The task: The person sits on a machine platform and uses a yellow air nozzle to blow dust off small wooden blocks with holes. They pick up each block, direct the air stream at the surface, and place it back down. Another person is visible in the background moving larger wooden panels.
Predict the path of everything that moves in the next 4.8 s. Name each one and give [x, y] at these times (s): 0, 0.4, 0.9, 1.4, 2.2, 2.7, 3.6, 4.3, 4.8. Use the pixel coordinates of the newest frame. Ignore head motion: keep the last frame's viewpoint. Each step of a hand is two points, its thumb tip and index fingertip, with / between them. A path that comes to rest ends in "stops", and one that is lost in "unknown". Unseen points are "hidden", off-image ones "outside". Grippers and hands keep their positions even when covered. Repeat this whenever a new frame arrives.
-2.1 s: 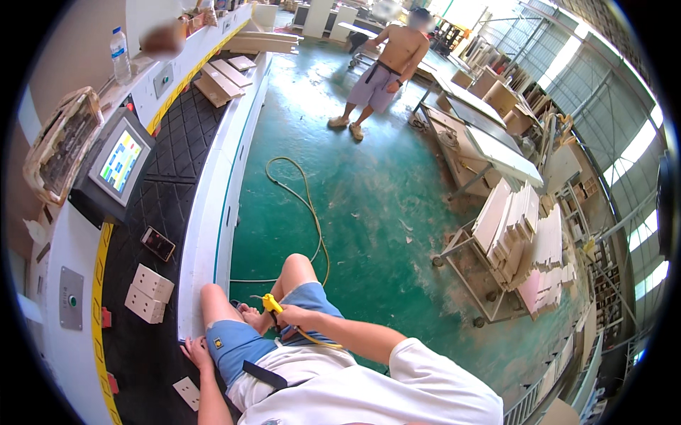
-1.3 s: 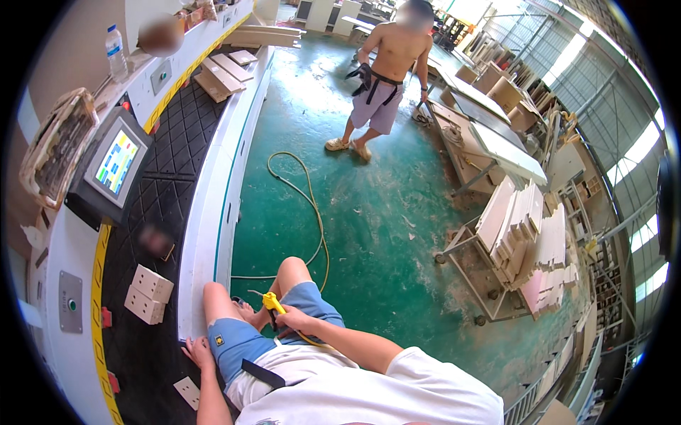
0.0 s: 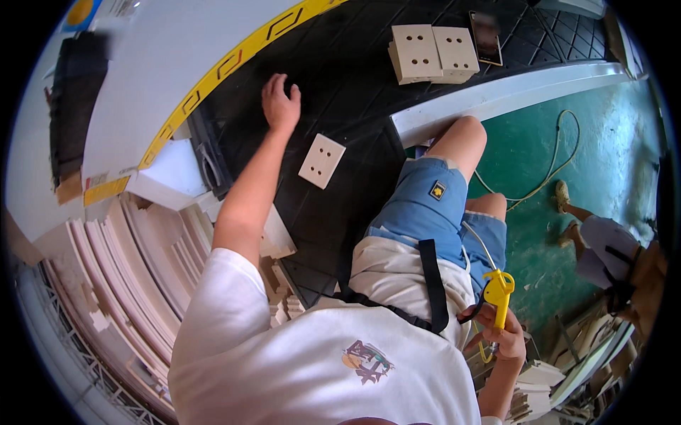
yellow air blow gun: [498, 291] [475, 283] [411, 216] [363, 167] [430, 219] [492, 242] [380, 190] [408, 193] [409, 191]
small wooden block with four holes: hidden hidden [282, 87] [302, 126] [333, 122] [400, 48] [413, 48] stops
small wooden block with four holes: [321, 160] [321, 160] [321, 160] [321, 160] [321, 160] [321, 160] [323, 157] [315, 143] [264, 104]
left hand: [294, 86]/[285, 75] [275, 56]/[250, 48] [297, 100]/[278, 93] [307, 145]/[288, 120] [319, 116]/[336, 118] [420, 66]/[373, 34] [336, 172]/[304, 154] [327, 156]/[289, 144] [287, 108]/[261, 114]
right hand: [487, 335]/[480, 302] [470, 323]/[457, 288] [409, 242]/[404, 224] [363, 188]/[377, 166] [428, 255]/[430, 237] [482, 271]/[476, 245] [386, 216]/[397, 195] [413, 216]/[398, 212] [413, 214]/[399, 204]

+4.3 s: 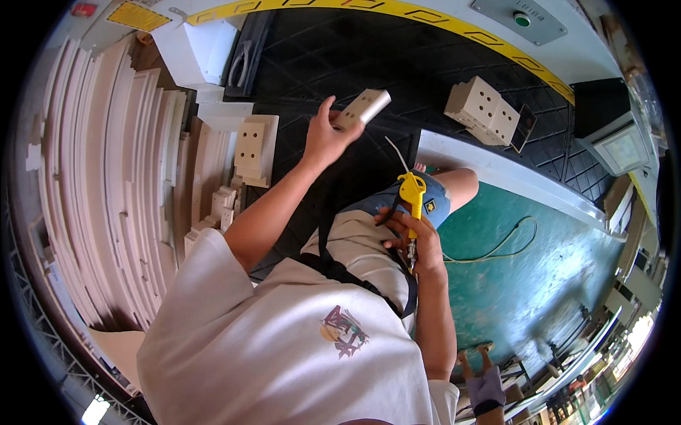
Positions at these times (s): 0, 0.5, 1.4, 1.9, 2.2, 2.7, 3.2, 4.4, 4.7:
yellow air blow gun: [413, 194] [409, 194] [410, 193] [409, 193] [409, 192] [494, 147] [510, 136] [469, 348] [432, 345]
small wooden block with four holes: [362, 110] [335, 51] hidden hidden hidden hidden hidden hidden hidden
left hand: [359, 127]/[332, 96] [346, 68]/[320, 56] [355, 33]/[340, 13] [353, 27]/[341, 9] [355, 28]/[343, 10] [359, 54]/[353, 35] [364, 115]/[360, 98] [392, 145]/[400, 136] [400, 155]/[410, 150]
right hand: [408, 214]/[394, 204] [404, 213]/[394, 199] [412, 211]/[394, 203] [412, 210]/[394, 202] [411, 210]/[393, 203] [466, 178]/[467, 144] [481, 170]/[486, 133] [456, 361]/[455, 351] [420, 351]/[421, 345]

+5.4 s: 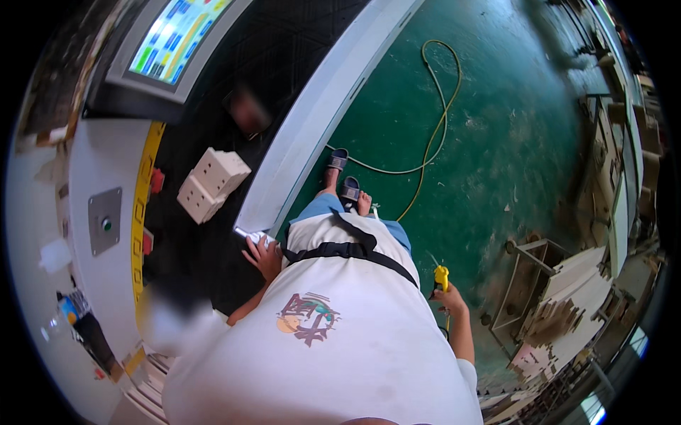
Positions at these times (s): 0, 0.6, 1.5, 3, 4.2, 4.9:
yellow air blow gun: [442, 277] [428, 322] hidden hidden [314, 271] [291, 280]
left hand: [275, 246]/[273, 242] [282, 210]/[286, 208] [304, 169]/[303, 169] [311, 208]/[308, 207] [198, 260]/[197, 256] [171, 230]/[160, 232]
right hand: [435, 292]/[437, 284] [424, 338]/[430, 337] [424, 260]/[422, 263] [459, 258]/[459, 261] [346, 303]/[322, 274] [310, 304]/[290, 273]

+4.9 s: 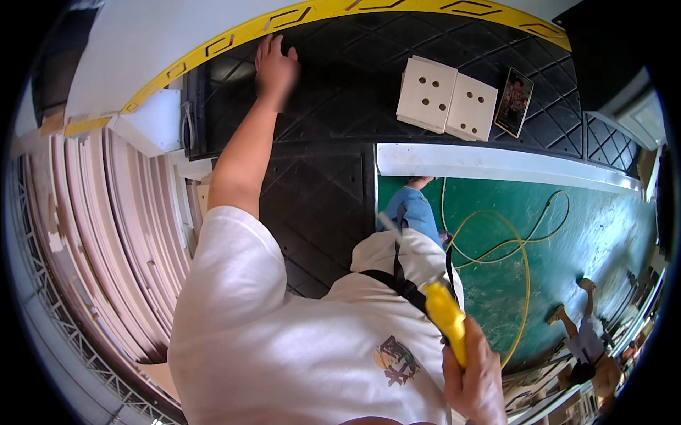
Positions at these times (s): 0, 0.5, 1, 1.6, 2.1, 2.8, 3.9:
yellow air blow gun: [447, 313] [418, 204] [362, 155] [377, 160] [404, 190] [401, 198] [394, 186]
small wooden block with four holes: hidden [288, 58] [304, 97] [305, 98] [258, 98] hidden hidden
left hand: [293, 48]/[281, 35] [307, 82]/[284, 65] [322, 117]/[295, 99] [323, 118]/[294, 99] [279, 119]/[258, 116] [268, 37]/[244, 40] [281, 40]/[261, 33]
right hand: [445, 354]/[460, 311] [428, 257]/[409, 214] [361, 180]/[376, 154] [379, 189]/[383, 172] [407, 226]/[399, 206] [402, 233]/[400, 213] [397, 231]/[391, 200]

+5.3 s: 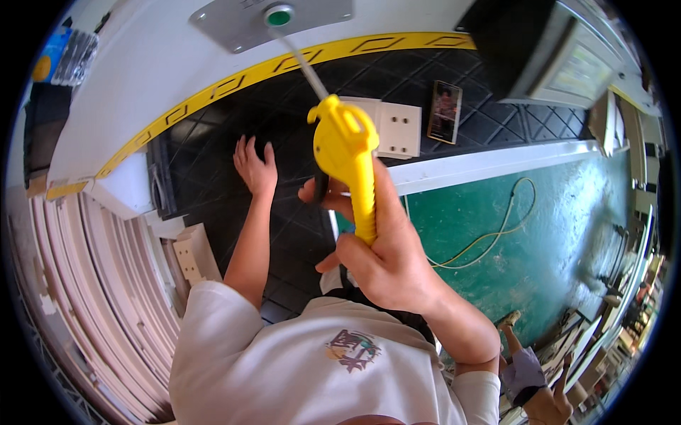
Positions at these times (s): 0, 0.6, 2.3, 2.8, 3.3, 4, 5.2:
yellow air blow gun: [347, 152] [500, 375] [566, 306] [568, 286] [517, 344] [489, 343] [453, 350]
left hand: [267, 145]/[253, 137] [285, 147]/[282, 144] [297, 239]/[283, 237] [402, 123]/[382, 92] [397, 122]/[379, 93] [320, 139]/[308, 127] [265, 177]/[246, 174]
right hand: [352, 244]/[354, 149] [497, 390]/[503, 369] [563, 328]/[560, 314] [559, 303]/[566, 290] [509, 358]/[519, 337] [475, 362]/[471, 334] [448, 362]/[451, 342]

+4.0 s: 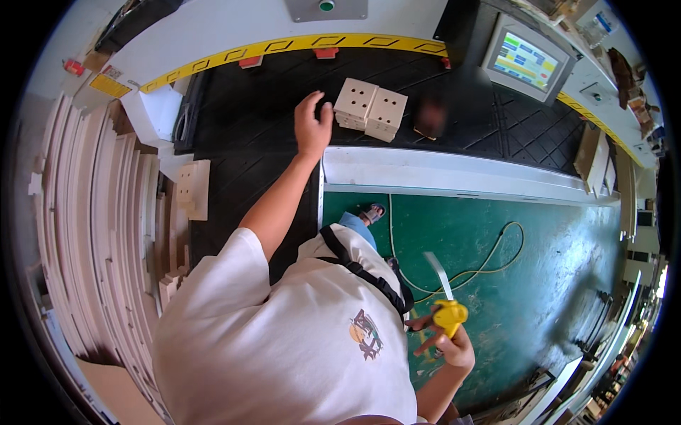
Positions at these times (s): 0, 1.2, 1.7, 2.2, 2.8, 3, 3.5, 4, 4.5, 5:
yellow air blow gun: [450, 317] [410, 309] [477, 342] [436, 313] [416, 297] [424, 267] [357, 216] [314, 159] [333, 189] [427, 265]
small wooden block with four holes: hidden hidden hidden hidden hidden [253, 62] [252, 70] [270, 128] [287, 135] [351, 85]
left hand: [328, 105]/[322, 94] [275, 141]/[261, 135] [383, 123]/[393, 102] [365, 95]/[368, 81] [261, 131]/[258, 129] [278, 105]/[270, 96] [280, 75]/[264, 62] [279, 148]/[260, 124] [286, 157]/[276, 124] [359, 101]/[336, 70]
right hand: [433, 335]/[431, 305] [403, 320]/[408, 300] [467, 351]/[481, 337] [423, 335]/[432, 316] [407, 307]/[414, 286] [404, 297]/[417, 284] [346, 231]/[358, 223] [314, 172]/[327, 167] [338, 203]/[348, 195] [424, 282]/[419, 275]

